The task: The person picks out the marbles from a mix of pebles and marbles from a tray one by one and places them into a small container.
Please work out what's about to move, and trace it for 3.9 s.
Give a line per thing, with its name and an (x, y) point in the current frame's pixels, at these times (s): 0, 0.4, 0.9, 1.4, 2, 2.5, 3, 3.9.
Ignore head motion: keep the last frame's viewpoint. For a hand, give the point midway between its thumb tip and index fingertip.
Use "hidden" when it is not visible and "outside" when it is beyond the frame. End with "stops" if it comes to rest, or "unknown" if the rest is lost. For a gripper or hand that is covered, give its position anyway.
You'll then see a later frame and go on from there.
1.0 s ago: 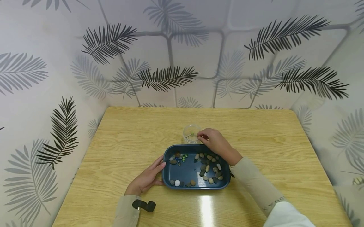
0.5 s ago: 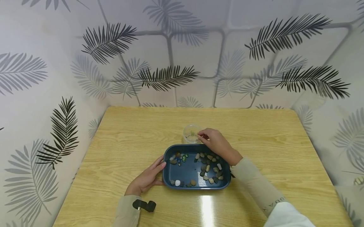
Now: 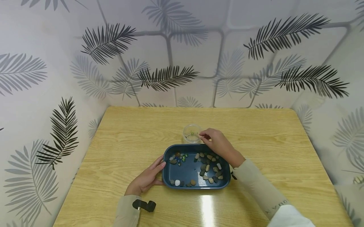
right hand: (199, 135) (203, 139) (205, 147) (205, 151) (204, 152) (204, 153) (204, 153) (204, 148)

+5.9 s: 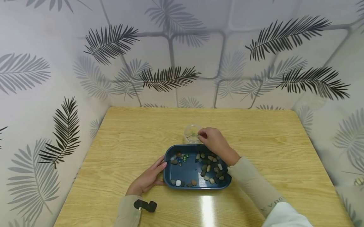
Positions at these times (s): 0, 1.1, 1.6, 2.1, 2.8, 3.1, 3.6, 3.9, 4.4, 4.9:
right hand: (198, 135) (198, 136) (198, 135) (199, 138) (196, 155) (192, 159) (187, 160) (185, 161) (183, 161) (181, 160)

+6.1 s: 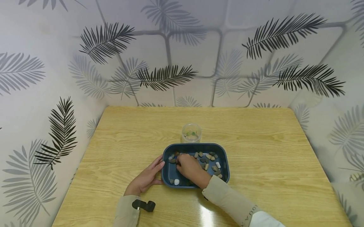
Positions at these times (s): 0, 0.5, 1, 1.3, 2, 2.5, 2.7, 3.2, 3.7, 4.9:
dark glass marble: hidden (180, 160) (188, 159) (193, 155) (198, 139) (196, 136) stops
right hand: (178, 160) (180, 159) (188, 156) (193, 153) (197, 138) (195, 136) (195, 136) (194, 136) (194, 136) (188, 151)

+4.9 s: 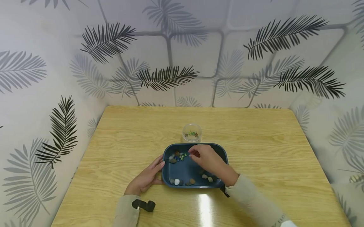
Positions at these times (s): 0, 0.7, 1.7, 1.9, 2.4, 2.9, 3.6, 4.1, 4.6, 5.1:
light green glass marble: (182, 159) (182, 159) hidden hidden (182, 159) (181, 159) (181, 156) (189, 144) (195, 135) (195, 135)
right hand: (189, 152) (184, 157) (181, 156) (181, 157) (182, 157) (181, 158) (183, 154) (189, 143) (195, 135) (195, 135)

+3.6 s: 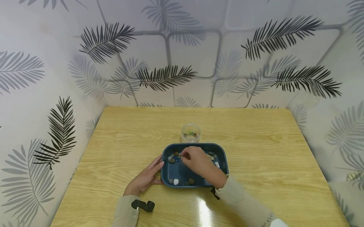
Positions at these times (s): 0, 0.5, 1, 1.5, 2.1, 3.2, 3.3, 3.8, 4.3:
light green glass marble: (180, 155) (188, 143) (195, 135) (195, 135) (194, 136) hidden hidden (191, 134) (191, 134)
right hand: (182, 154) (188, 142) (194, 135) (194, 135) (194, 135) (187, 144) (186, 145) (181, 148) (179, 154)

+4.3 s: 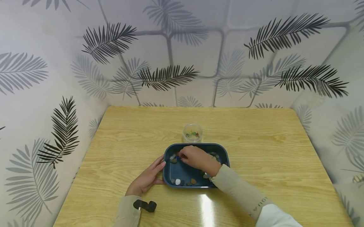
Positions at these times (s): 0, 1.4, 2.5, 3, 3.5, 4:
blue glass marble: (179, 160) (179, 160) (179, 158) (183, 150) (193, 139) (196, 137)
right hand: (181, 154) (180, 157) (180, 155) (183, 148) (193, 138) (195, 136)

